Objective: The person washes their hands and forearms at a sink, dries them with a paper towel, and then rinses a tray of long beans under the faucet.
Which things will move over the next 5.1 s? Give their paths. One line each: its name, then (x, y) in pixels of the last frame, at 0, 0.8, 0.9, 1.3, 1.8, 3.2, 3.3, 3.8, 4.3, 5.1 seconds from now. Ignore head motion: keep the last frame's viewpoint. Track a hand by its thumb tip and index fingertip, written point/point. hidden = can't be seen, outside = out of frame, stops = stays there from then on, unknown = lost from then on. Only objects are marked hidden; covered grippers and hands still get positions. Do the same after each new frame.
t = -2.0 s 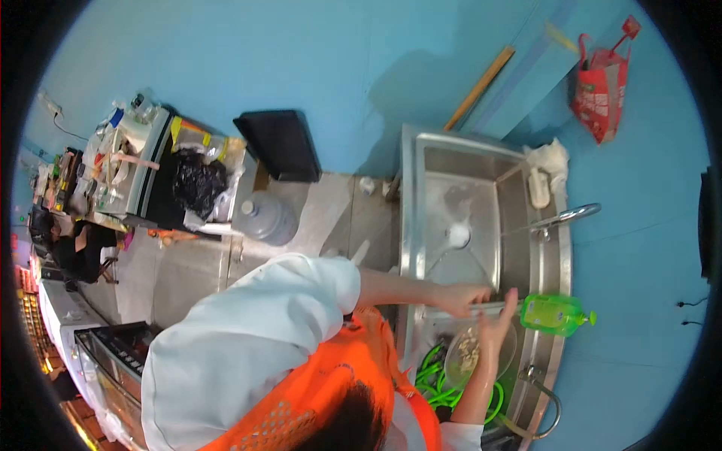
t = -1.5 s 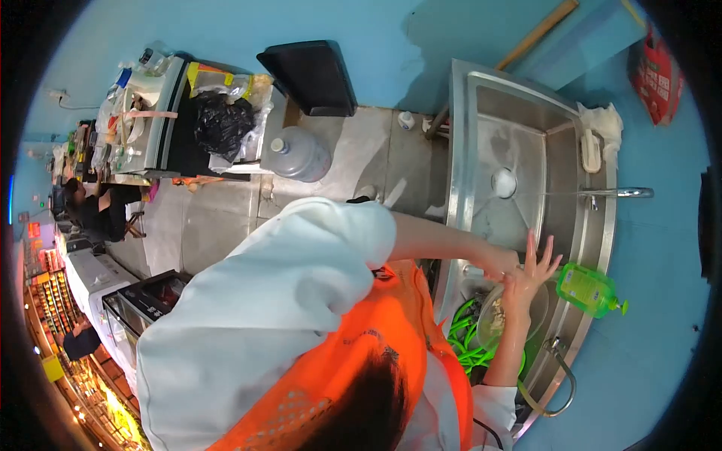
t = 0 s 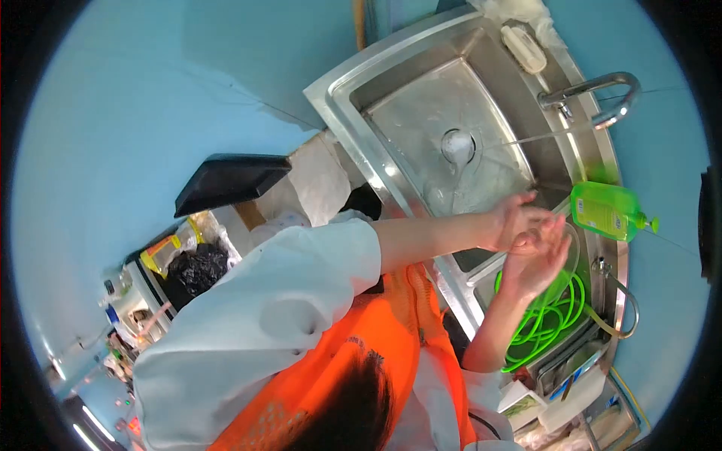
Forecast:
left hand: (536, 188)/(549, 216) (556, 130)/(558, 130) (556, 144)/(558, 140) (531, 170)/(524, 169) (519, 165)/(535, 166) (515, 168)/(508, 167) (501, 175)/(496, 170) (509, 171)/(504, 172) (539, 134)/(541, 138) (537, 165)/(535, 164)
right hand: (562, 241)/(555, 218) (530, 146)/(523, 128) (521, 139)/(510, 126) (513, 101)/(500, 99) (535, 113)/(522, 99) (505, 120)/(496, 115) (500, 121)/(487, 121) (511, 123)/(498, 117) (524, 146)/(522, 132) (544, 163)/(536, 140)

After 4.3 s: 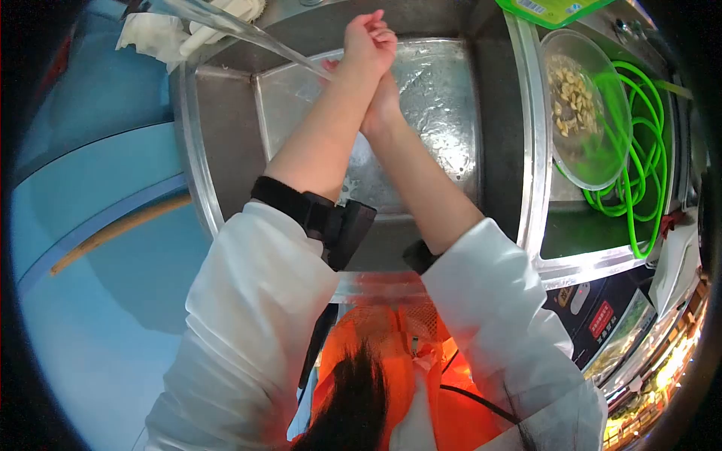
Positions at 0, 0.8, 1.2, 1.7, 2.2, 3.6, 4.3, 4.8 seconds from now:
left hand: (371, 15)/(379, 13) (414, 49)/(416, 49) (418, 103)/(422, 95) (438, 84)/(419, 95) (412, 68)/(362, 93) (408, 120)/(439, 96) (410, 174)/(451, 130) (341, 107)/(355, 83)
right hand: (376, 55)/(350, 51) (415, 37)/(366, 36) (353, 34)/(330, 35) (338, 48)/(340, 65) (345, 52)/(348, 74) (301, 45)/(299, 72) (297, 89)/(320, 98) (288, 100)/(286, 113)

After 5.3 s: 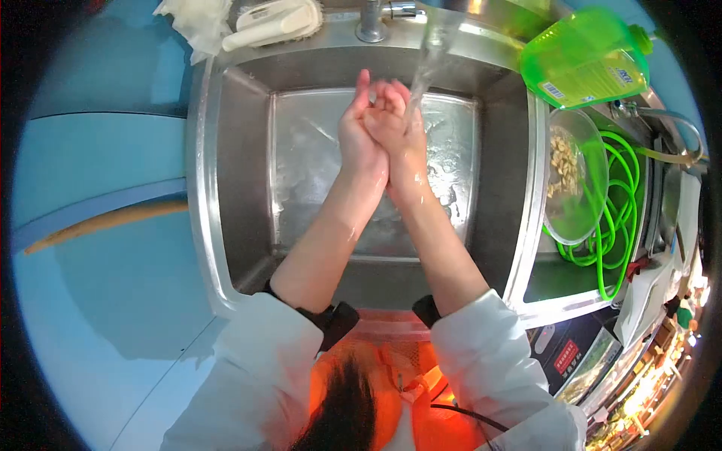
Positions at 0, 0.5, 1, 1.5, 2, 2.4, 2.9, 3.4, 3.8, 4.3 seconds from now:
left hand: (370, 102)/(372, 85) (399, 148)/(410, 126) (394, 118)/(415, 125) (379, 127)/(386, 122) (369, 92)/(385, 85) (416, 146)/(426, 113) (391, 140)/(407, 138) (343, 107)/(390, 105) (370, 114)/(396, 121) (403, 158)/(408, 133)
right hand: (374, 116)/(390, 86) (419, 103)/(398, 108) (398, 111)/(387, 113) (387, 135)/(389, 130) (389, 104)/(400, 92) (425, 71)/(430, 92) (333, 114)/(329, 124) (372, 110)/(360, 110) (367, 119)/(369, 128) (406, 106)/(411, 119)

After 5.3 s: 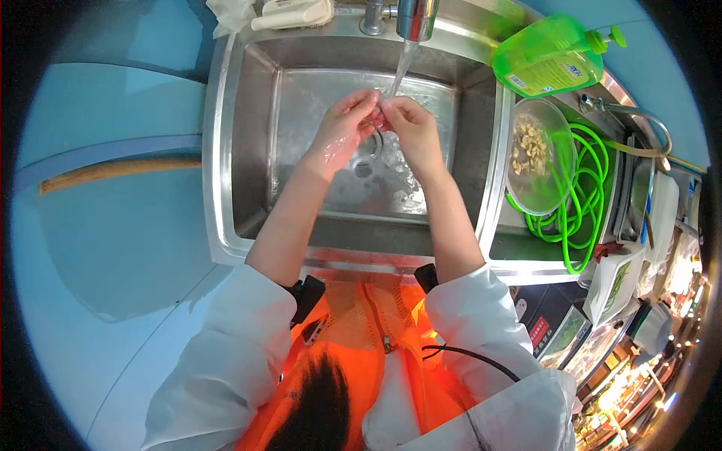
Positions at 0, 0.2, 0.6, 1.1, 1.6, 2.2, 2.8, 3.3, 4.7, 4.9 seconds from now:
left hand: (370, 92)/(377, 96) (376, 100)/(385, 101) (378, 74)/(393, 71) (370, 91)/(386, 97) (377, 136)/(395, 116) (356, 97)/(354, 107) (419, 110)/(428, 108) (360, 119)/(366, 120) (505, 242)/(507, 236) (590, 291)/(591, 290)
right hand: (386, 104)/(380, 110) (390, 111)/(384, 110) (397, 74)/(370, 76) (374, 83)/(376, 85) (410, 90)/(395, 100) (380, 92)/(363, 104) (405, 69)/(385, 62) (419, 103)/(404, 95) (633, 321)/(631, 318) (632, 318)/(632, 318)

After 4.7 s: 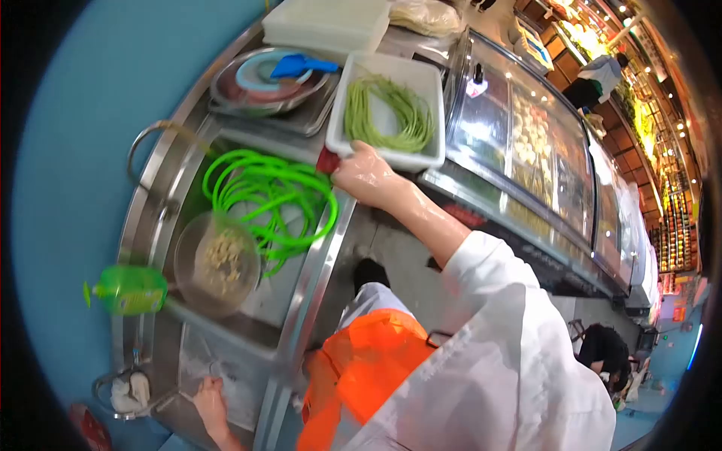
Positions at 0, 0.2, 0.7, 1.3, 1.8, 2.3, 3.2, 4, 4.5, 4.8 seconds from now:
white plastic tray of long beans: (388, 110) (388, 110) (387, 111) (385, 146) (255, 315) (210, 390) (208, 379) (214, 381) stops
left hand: (215, 382)/(213, 379) (286, 274)/(282, 275) (371, 158)/(368, 164) (339, 204)/(343, 207) (218, 391)/(229, 388) (186, 426)/(205, 431) (178, 398)/(183, 391) (165, 403)/(166, 395) (165, 449)/(156, 433) outside/(146, 447)
right hand: (335, 173)/(333, 178) (427, 87)/(428, 87) (412, 66)/(415, 65) (430, 77)/(430, 80) (305, 221)/(307, 221) (215, 357)/(216, 351) (193, 370)/(195, 357) (157, 403)/(158, 399) (154, 373)/(155, 376) (132, 391)/(144, 400)

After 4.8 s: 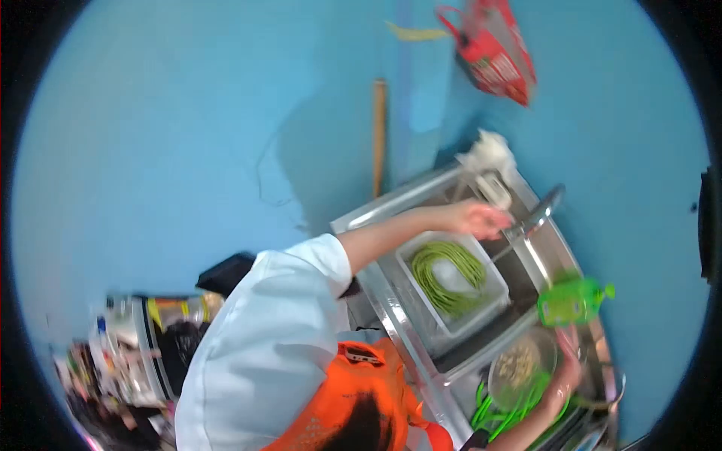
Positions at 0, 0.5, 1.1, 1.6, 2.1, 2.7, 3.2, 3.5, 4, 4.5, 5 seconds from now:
left hand: (493, 236)/(510, 221) (475, 398)/(499, 405) (341, 394)/(357, 369) (254, 341)/(273, 314) (213, 420)/(217, 422) (300, 402)/(306, 393) (317, 411)/(323, 402) (264, 398)/(268, 390) (238, 368)/(240, 363) (311, 360)/(324, 349) (283, 337)/(297, 328)
right hand: (572, 357)/(556, 345) (555, 415)/(546, 417) (519, 445)/(506, 435) outside outside outside outside outside outside (420, 427)/(419, 420) (428, 437)/(424, 433)

